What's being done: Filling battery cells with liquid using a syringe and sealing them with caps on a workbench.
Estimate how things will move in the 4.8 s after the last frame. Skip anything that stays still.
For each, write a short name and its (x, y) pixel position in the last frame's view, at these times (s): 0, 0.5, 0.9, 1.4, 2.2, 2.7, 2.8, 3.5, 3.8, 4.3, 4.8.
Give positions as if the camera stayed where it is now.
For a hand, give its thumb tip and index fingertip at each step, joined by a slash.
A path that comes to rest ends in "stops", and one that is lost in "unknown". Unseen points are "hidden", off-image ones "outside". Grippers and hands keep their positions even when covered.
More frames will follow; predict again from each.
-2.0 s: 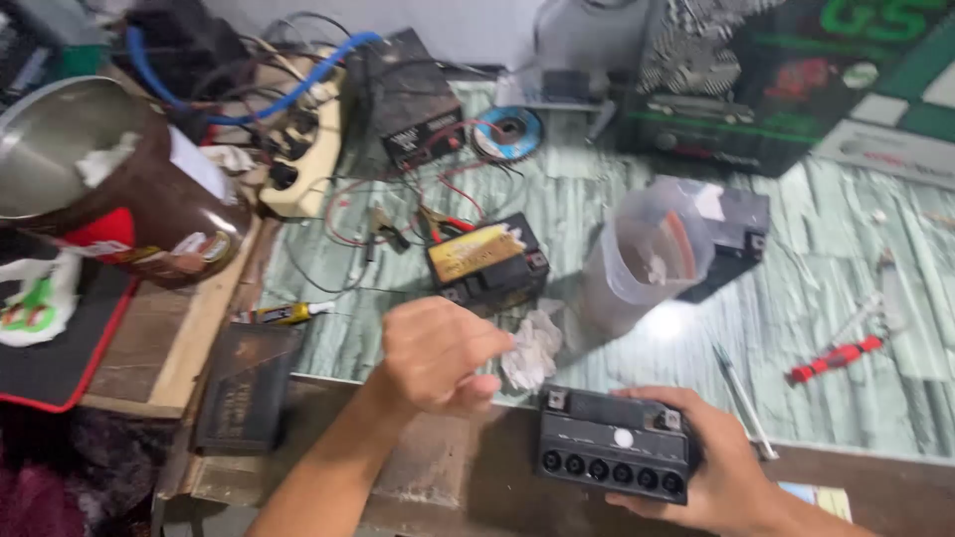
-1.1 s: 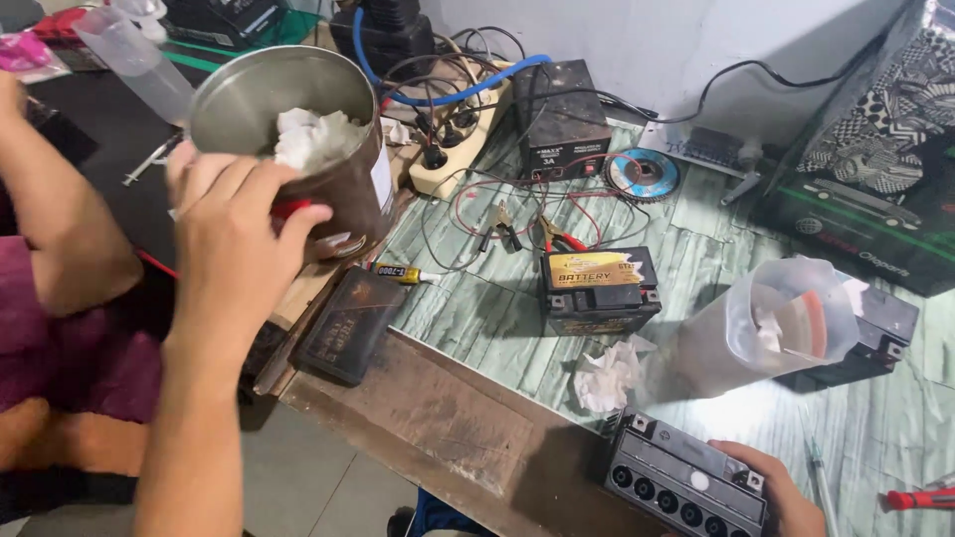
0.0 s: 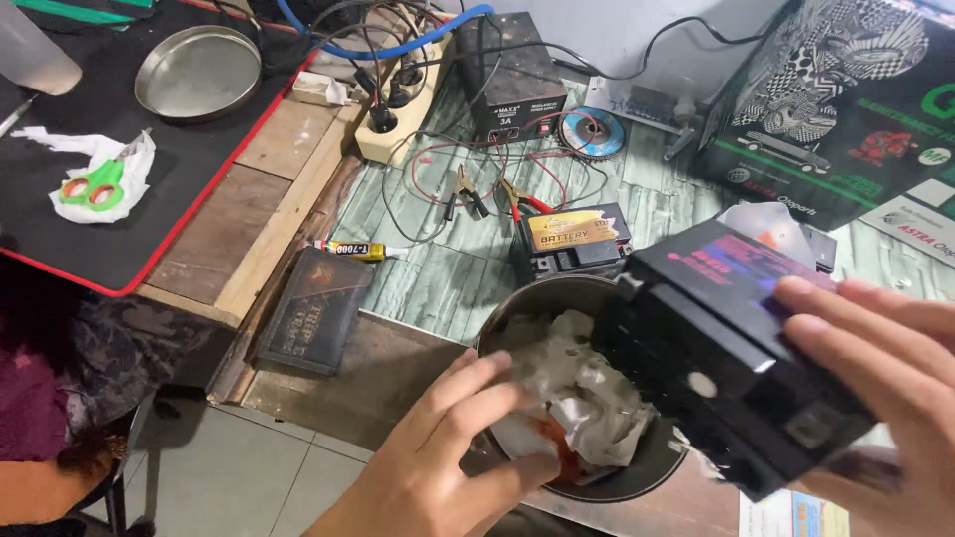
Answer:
brown tin can: (582, 388) (552, 383) (568, 387) (565, 388) (563, 384) (563, 382) (562, 385) (572, 384) (582, 388) (646, 389) (511, 277)
black battery with six open cells: (739, 358) (671, 329) (681, 315) (691, 337) (679, 355) (660, 357) (658, 359) (677, 368) (724, 351) (854, 436) (692, 414)
left hand: (554, 480)/(556, 462) (533, 502)/(429, 366) (536, 501)/(435, 319) (536, 488)/(433, 317) (536, 492)/(430, 320) (538, 476)/(432, 312) (542, 471)/(434, 310) (557, 472)/(434, 320) (551, 481)/(433, 330) (582, 453)/(593, 446) (476, 385)/(402, 368)
right hand: (752, 450)/(797, 319) (738, 424)/(698, 339) (729, 397)/(709, 344) (725, 405)/(715, 395) (845, 417)/(713, 416) (692, 429)/(665, 427) (683, 443)/(663, 429) (742, 449)/(676, 434) (801, 417)/(779, 349) (802, 497)/(895, 396) (734, 417)/(745, 372)

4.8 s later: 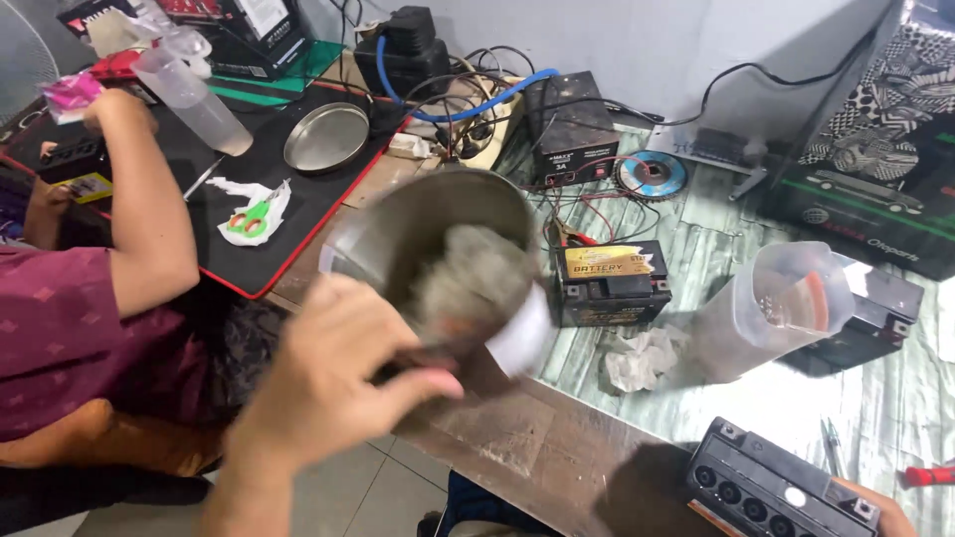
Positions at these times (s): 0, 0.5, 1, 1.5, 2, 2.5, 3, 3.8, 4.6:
brown tin can: (440, 283) (335, 154) (371, 168) (455, 148) stops
black battery with six open cells: (776, 489) (733, 479) (700, 460) (708, 455) stops
tall translucent plastic container: (768, 313) (768, 313) (768, 313) (768, 313) (768, 313) (768, 313) (768, 313) (841, 327) outside
left hand: (467, 385)/(406, 360) (356, 199)/(306, 178) (363, 201)/(318, 193) (556, 297)/(542, 208) (611, 313)/(572, 197) (624, 326)/(606, 238) (618, 320)/(590, 229) (616, 310)/(584, 222) (610, 325)/(595, 260)
right hand: (834, 503)/(850, 450) outside/(758, 447) (688, 518)/(727, 414) outside/(802, 414) outside/(920, 452) outside (726, 341)/(806, 247) (774, 347)/(845, 290) outside

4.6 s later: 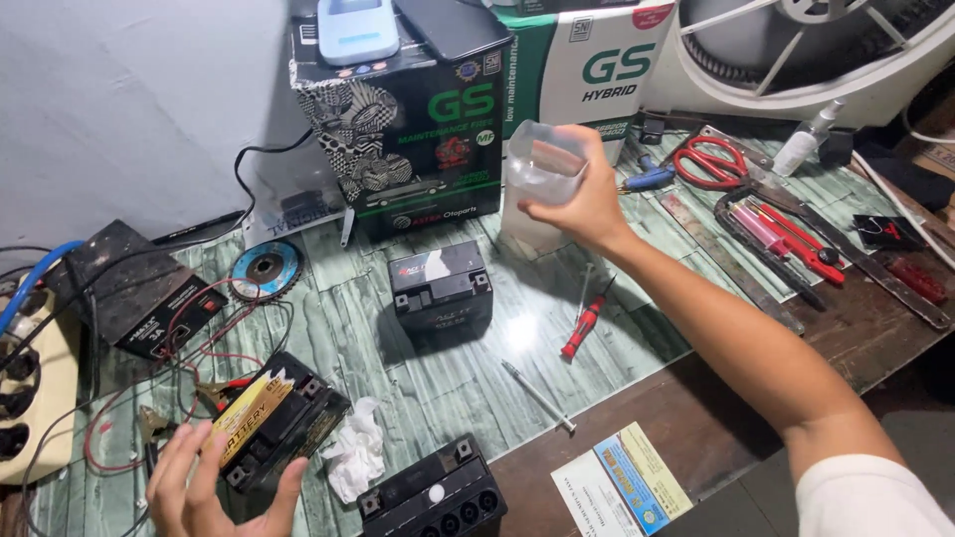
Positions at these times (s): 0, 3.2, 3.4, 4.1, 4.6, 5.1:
tall translucent plastic container: (540, 191) (518, 213) stops
thin plastic syringe: (539, 397) (539, 397) (539, 397) (520, 393) (530, 393) (489, 458)
left hand: (297, 462)/(218, 434) outside outside outside/(383, 482) (379, 481)/(380, 464) (477, 496)/(471, 475)
right hand: (520, 204)/(553, 134) (559, 441)/(541, 430) (557, 419)/(543, 412) (543, 403)/(528, 392) (537, 389)/(526, 385) (492, 461)/(490, 456)

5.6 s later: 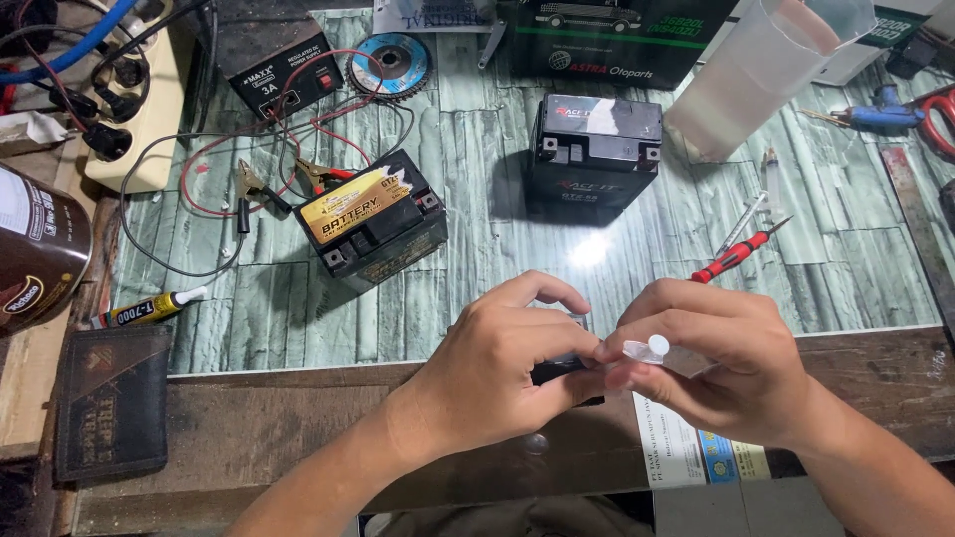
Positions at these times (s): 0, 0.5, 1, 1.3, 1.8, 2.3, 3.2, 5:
thin plastic syringe: (634, 352) (639, 355) (637, 346) (659, 345) (650, 347) (661, 338) (666, 298) hidden
left hand: (621, 382)/(598, 369) (614, 373)/(590, 366) (614, 378)/(599, 368) (613, 376)/(603, 366) (611, 389)/(606, 359) (542, 305)/(562, 325) (543, 307)/(566, 325) (139, 195)/(103, 137)
right hand: (618, 374)/(613, 352) (629, 355)/(606, 338) (651, 331)/(629, 319) (692, 321)/(658, 298) (628, 381)/(613, 293) (640, 367)/(636, 335) (651, 332)/(810, 170) unknown

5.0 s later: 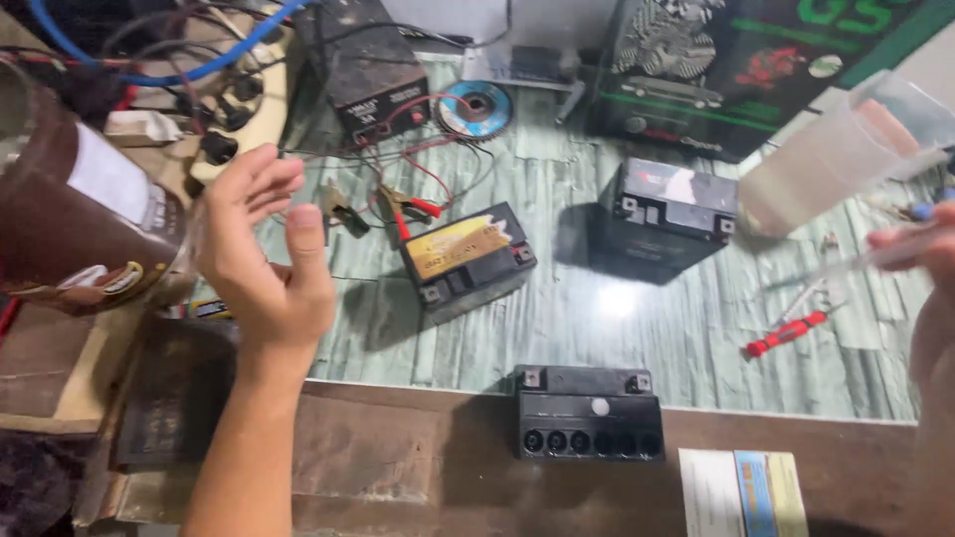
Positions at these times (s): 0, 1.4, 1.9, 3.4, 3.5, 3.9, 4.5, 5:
tall translucent plastic container: (839, 157) (839, 157) (845, 219) (780, 301) stops
black-handled alligator clamp: (340, 212) (340, 212) (340, 212) (340, 212) (340, 212) (331, 207) (260, 164) (385, 305)
left hand: (304, 209)/(273, 152) (384, 253)/(361, 193) (409, 266)/(395, 208) (336, 181)/(334, 167) (324, 197)/(314, 192) (355, 228)/(318, 204) (288, 190)/(272, 184) (403, 332)/(368, 296)

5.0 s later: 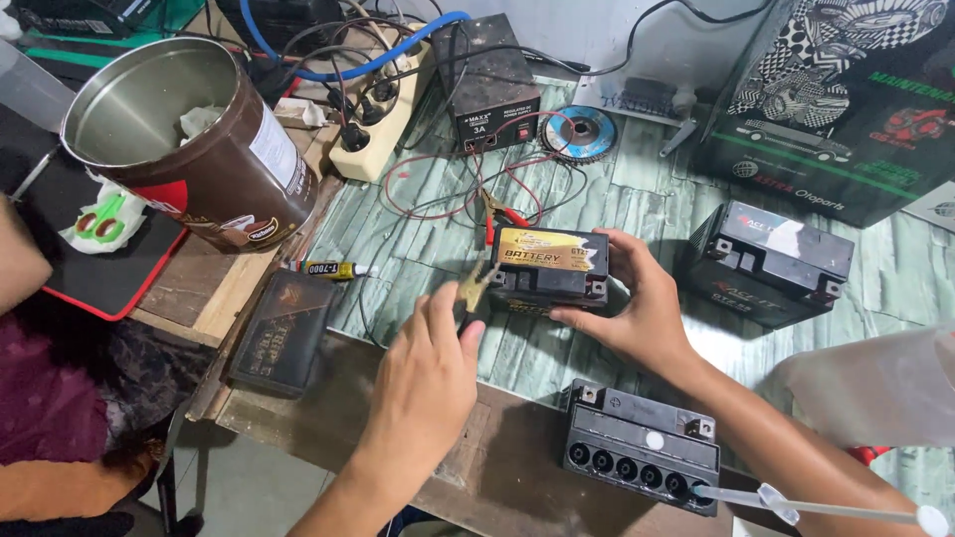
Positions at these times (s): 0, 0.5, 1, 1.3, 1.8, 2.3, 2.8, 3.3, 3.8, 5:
thin plastic syringe: (794, 506) (794, 506) (794, 506) (794, 506) (794, 506) (794, 506) (794, 506) (794, 506) (794, 506) outside
black battery with gold label: (549, 270) (549, 269) (508, 281) (514, 280) (485, 265) (488, 246) (487, 231) (487, 231) (477, 192) (486, 199)
black-handled alligator clamp: (472, 295) (483, 301) (445, 345) (445, 345) (451, 367) (458, 340) (461, 321) (467, 320) (446, 248) (457, 239)
red-handled alligator clamp: (498, 213) (498, 213) (498, 213) (498, 213) (488, 208) (549, 228) (560, 248) (553, 245) (541, 204) (549, 206)
left hand: (479, 327)/(454, 288) (494, 335)/(468, 302) (489, 208)/(501, 197) (508, 320)/(515, 238) (479, 303)/(462, 242) (487, 273)/(467, 208) (494, 262)/(472, 195) (498, 263)/(474, 196) (480, 215)/(473, 144) (656, 496)/(695, 419)
right hand: (556, 318)/(595, 235) (554, 318)/(595, 238) (537, 329)/(552, 231) (592, 254)/(568, 222) (513, 239)/(501, 208) (557, 250)/(557, 212) (565, 281)/(576, 243) (552, 268)/(561, 231) (618, 320)/(603, 311) outside

